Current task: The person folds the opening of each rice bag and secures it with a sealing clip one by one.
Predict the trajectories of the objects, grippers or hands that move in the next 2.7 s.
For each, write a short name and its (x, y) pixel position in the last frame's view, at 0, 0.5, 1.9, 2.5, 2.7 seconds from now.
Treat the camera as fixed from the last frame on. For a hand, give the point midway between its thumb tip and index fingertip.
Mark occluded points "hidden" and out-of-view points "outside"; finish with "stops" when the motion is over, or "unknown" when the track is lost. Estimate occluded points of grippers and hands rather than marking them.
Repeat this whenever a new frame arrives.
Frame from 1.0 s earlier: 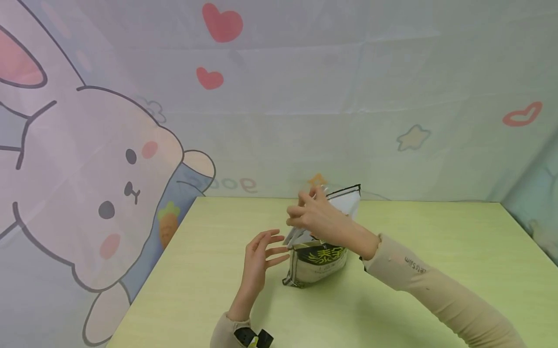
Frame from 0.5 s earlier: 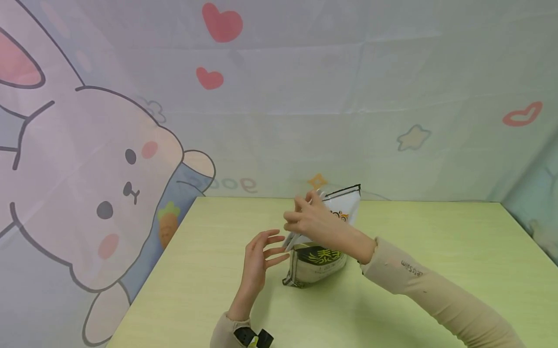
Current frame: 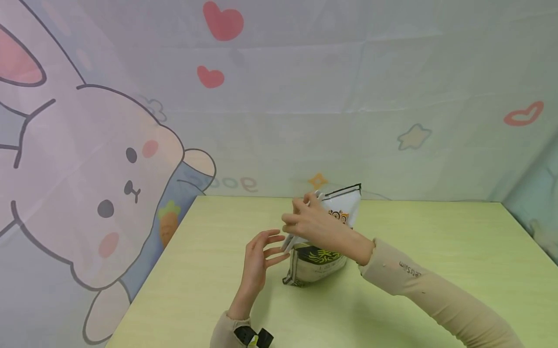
left hand: (273, 227) (273, 228) (277, 230) (282, 234) (283, 235)
right hand: (290, 228) (290, 228) (285, 225) (288, 213) (290, 206)

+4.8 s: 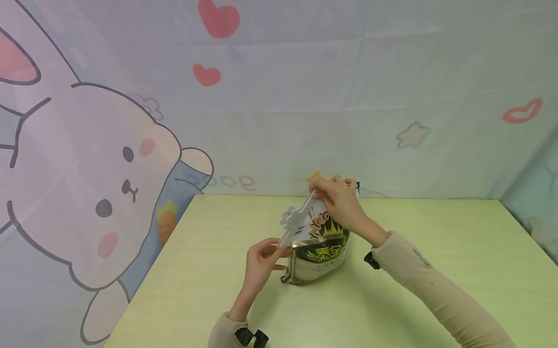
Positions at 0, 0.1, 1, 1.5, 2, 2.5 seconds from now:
right hand: (307, 192) (307, 192) (308, 192) (311, 193) (316, 198) (322, 213)

